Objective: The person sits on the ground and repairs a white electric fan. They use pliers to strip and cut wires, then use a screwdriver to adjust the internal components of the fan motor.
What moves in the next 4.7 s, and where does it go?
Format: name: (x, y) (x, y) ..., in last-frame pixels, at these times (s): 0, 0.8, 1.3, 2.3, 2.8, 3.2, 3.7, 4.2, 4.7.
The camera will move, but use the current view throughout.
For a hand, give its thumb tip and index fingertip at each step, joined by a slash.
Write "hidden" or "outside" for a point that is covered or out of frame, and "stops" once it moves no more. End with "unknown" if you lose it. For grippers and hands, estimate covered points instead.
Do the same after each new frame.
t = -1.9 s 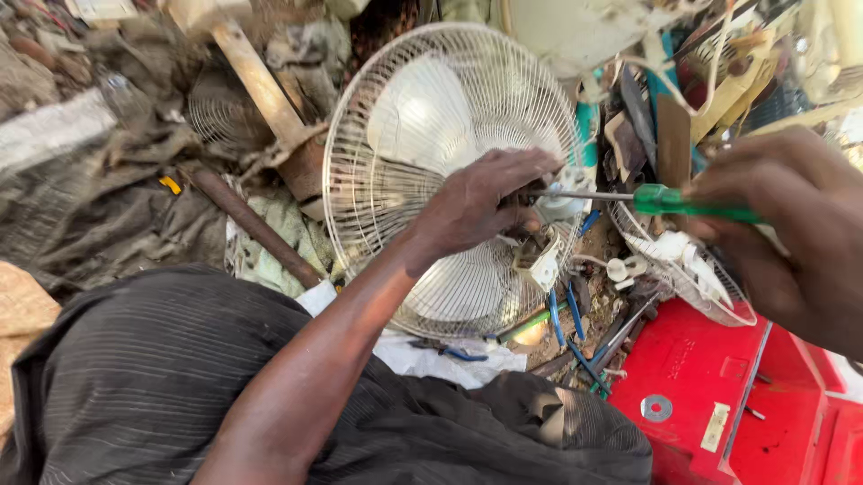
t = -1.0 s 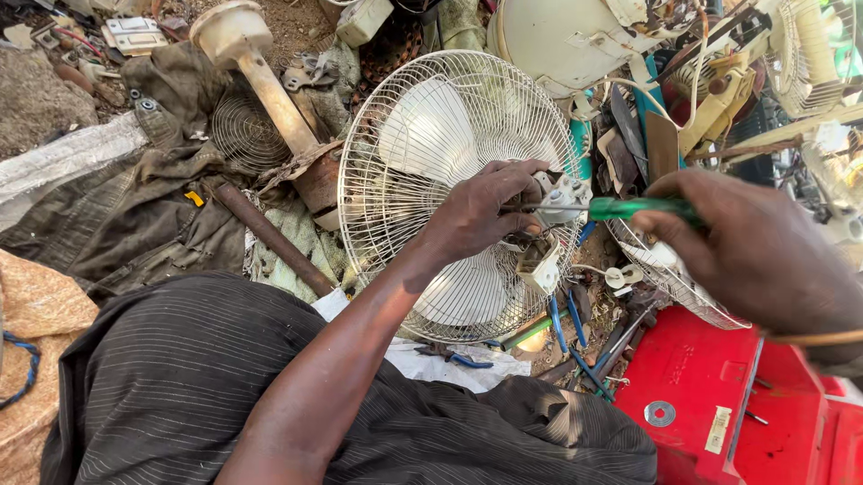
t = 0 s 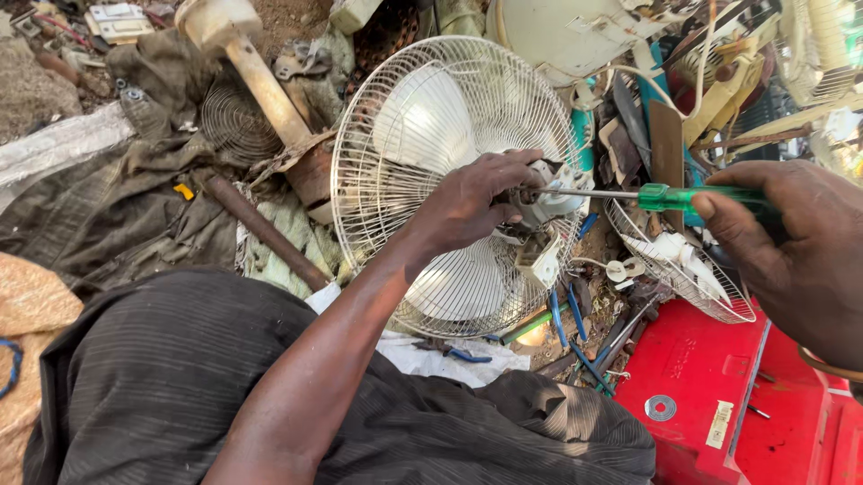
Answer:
green-handled screwdriver: (654, 197) (651, 187) (653, 161) (609, 192) (613, 202) (711, 222) (625, 140) (615, 134) (604, 130)
white electric fan with wire cage: (457, 187) (448, 181) (447, 180) (458, 197) (457, 197) (454, 199) (444, 192) (443, 192) (436, 199)
left hand: (512, 219)/(535, 189) (515, 217)/(534, 153) (501, 211)/(516, 161) (495, 213)/(508, 175) (496, 212)/(511, 178) (491, 208)/(497, 184) (492, 205)/(493, 176) (481, 199)/(480, 183) (477, 189)/(480, 178)
right hand: (695, 201)/(713, 186) (681, 200)/(714, 167) (660, 163)/(692, 139) (543, 190)/(567, 159) (544, 192)/(579, 158) (636, 178)/(643, 166) (579, 130)/(573, 125) (573, 124)/(565, 122) (564, 126)/(555, 126)

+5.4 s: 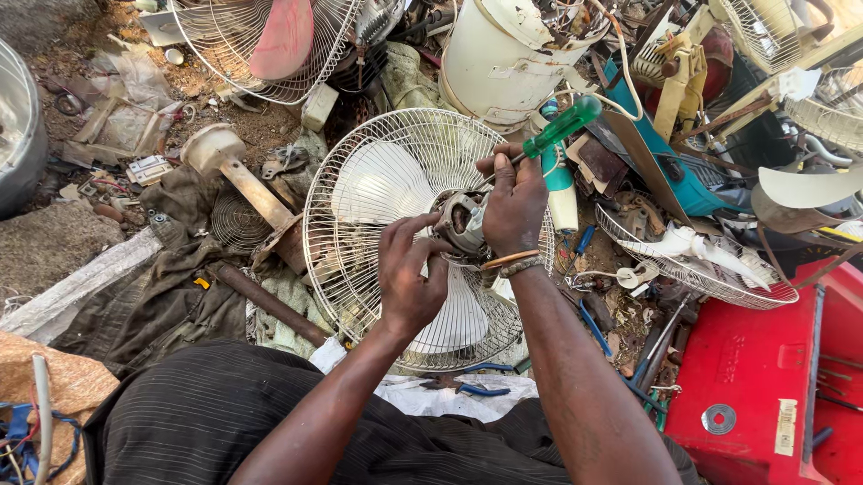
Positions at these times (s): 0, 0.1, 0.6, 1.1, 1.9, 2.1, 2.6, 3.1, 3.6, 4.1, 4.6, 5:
green-handled screwdriver: (537, 145) (536, 145) (535, 142) (532, 147) (531, 146) (531, 148) (530, 151) (524, 130) (558, 135) (628, 286) (625, 235) (593, 215)
white electric fan with wire cage: (426, 240) (426, 239) (416, 234) (421, 235) (417, 235) (418, 236) (419, 237) (416, 252) (442, 283) (442, 283) (426, 240) (422, 234)
small metal motor part: hidden hidden hidden hidden (442, 215) (438, 215) (446, 215) (226, 333) hidden hidden hidden hidden
left hand: (442, 248)/(444, 220) (444, 241)/(443, 217) (449, 227)/(445, 212) (456, 232)/(455, 221) (458, 236)/(456, 220) (459, 236)/(457, 217) (456, 232)/(458, 220) (262, 356)/(266, 322) outside (449, 264)/(454, 231) (478, 260)/(496, 209) (481, 256)/(512, 226)
right hand: (502, 154)/(497, 155) (502, 153)/(496, 154) (498, 155)/(493, 156) (496, 155)/(492, 155) (496, 155)/(491, 155) (498, 156)/(491, 156) (498, 158)/(492, 158) (484, 151)/(482, 150) (510, 148)/(540, 127) (596, 272)/(694, 233) (588, 227)/(767, 211) (560, 214)/(706, 186)

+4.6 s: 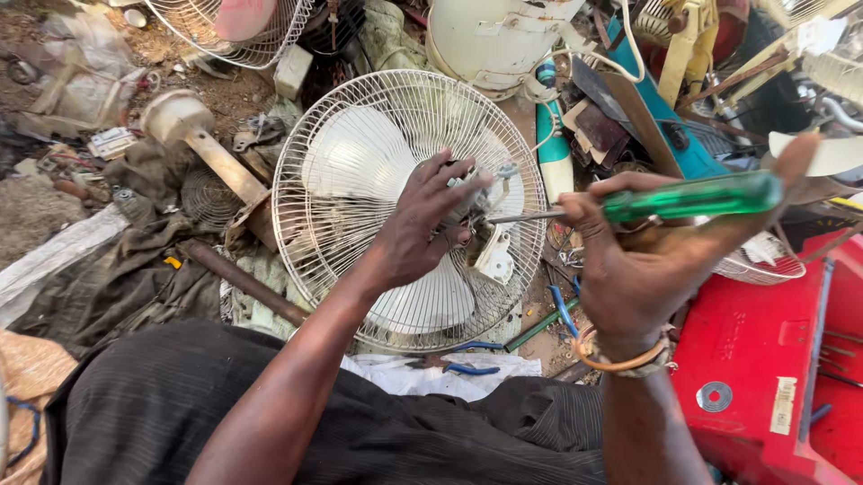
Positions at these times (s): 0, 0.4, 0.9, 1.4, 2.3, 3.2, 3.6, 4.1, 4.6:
green-handled screwdriver: (627, 207) (593, 185) (595, 186) (577, 165) (599, 179) (640, 189) (632, 202) (625, 207) (596, 205)
left hand: (466, 232)/(486, 177) (470, 228)/(504, 195) (494, 217)/(496, 198) (485, 227)/(492, 160) (495, 225)/(504, 160) (511, 209)/(503, 153) (511, 214)/(504, 151) (499, 227)/(507, 163) (516, 222)/(525, 215)
right hand: (587, 198)/(792, 182) (556, 182)/(724, 152) (555, 184)/(685, 139) (700, 115)/(652, 156) (637, 160)/(662, 162) (674, 181)/(686, 183) (628, 212)/(657, 215) (653, 224)/(616, 194) (598, 203)/(611, 179)

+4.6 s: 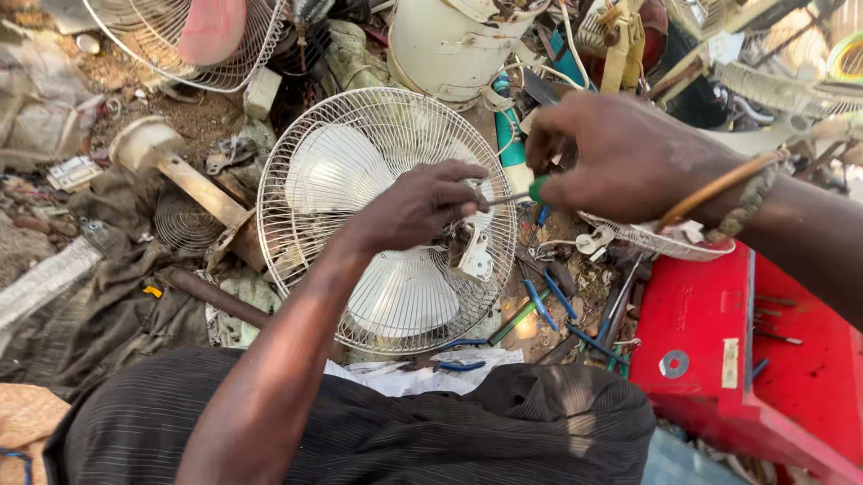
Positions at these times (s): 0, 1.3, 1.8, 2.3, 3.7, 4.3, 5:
green-handled screwdriver: (538, 190) (536, 171) (520, 166) (531, 164) (520, 162) (528, 157) (532, 161)
white electric fan with wire cage: (387, 220) (397, 206) (389, 200) (389, 204) (385, 198) (385, 188) (389, 196)
left hand: (474, 215)/(482, 208) (468, 202)/(468, 210) (462, 202)/(464, 212) (460, 202)/(464, 213) (458, 197)/(459, 210) stops
right hand: (538, 188)/(548, 166) (538, 175)/(546, 154) (630, 101)/(571, 154) (612, 101)/(561, 143) (650, 122)/(589, 152) (650, 121)/(593, 144) (656, 113)/(592, 151)

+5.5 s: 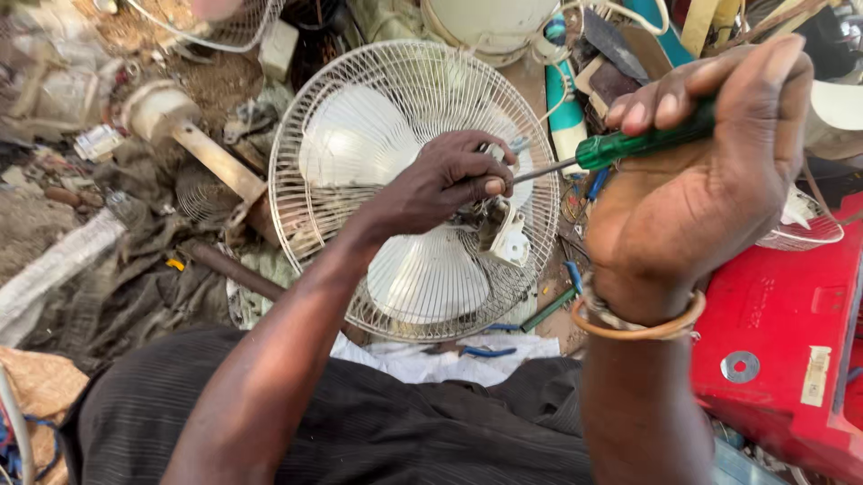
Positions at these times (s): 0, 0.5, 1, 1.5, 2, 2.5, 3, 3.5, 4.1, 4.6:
green-handled screwdriver: (596, 152) (573, 181) (603, 163) (598, 158) (599, 155) (612, 157) (614, 138) (610, 153) (618, 203) (636, 263)
white electric fan with wire cage: (414, 190) (410, 192) (409, 192) (411, 174) (413, 181) (411, 190) (405, 184) (404, 185) (405, 178) (399, 171)
left hand: (508, 189)/(506, 189) (507, 202)/(506, 196) (507, 187)/(512, 189) (505, 190)/(516, 189) (507, 190)/(515, 193) (512, 181)/(520, 187) (513, 179)/(521, 184) (504, 184)/(514, 189) (514, 207)/(498, 128) (529, 205)/(490, 119)
right hand: (806, 112)/(680, 165) (765, 75)/(655, 155) (819, 117)/(685, 148) (797, 97)/(692, 145) (821, 100)/(709, 144) (827, 143)/(711, 169) (808, 128)/(701, 159) (787, 91)/(702, 132) (651, 202)/(670, 182) (668, 297)/(687, 262)

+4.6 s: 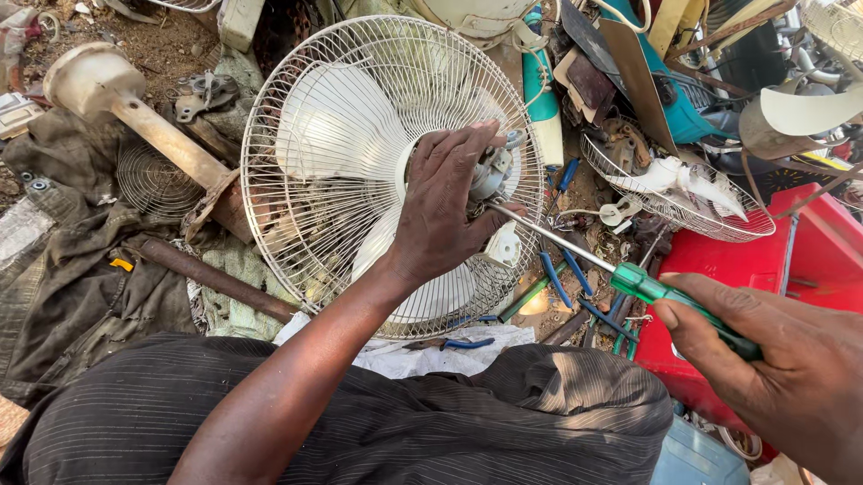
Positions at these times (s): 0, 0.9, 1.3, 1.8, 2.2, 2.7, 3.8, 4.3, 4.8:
green-handled screwdriver: (628, 279) (643, 220) (642, 232) (619, 212) (622, 197) (623, 209) (616, 187) (634, 211) (639, 201)
left hand: (524, 216)/(493, 129) (487, 182)/(509, 149) (496, 200)/(512, 162) (491, 195)/(510, 163) (490, 189)/(507, 154) (486, 193)/(505, 160) (490, 194)/(509, 158) (500, 207)/(523, 206) (504, 207)/(521, 200)
right hand: (660, 314)/(675, 279) (669, 220)/(661, 215) (645, 255)/(638, 226) (624, 225)/(642, 206) (638, 238)/(614, 179) (636, 239)/(617, 193) (630, 216)/(652, 178) (631, 239)/(627, 197) (642, 229)/(641, 194)

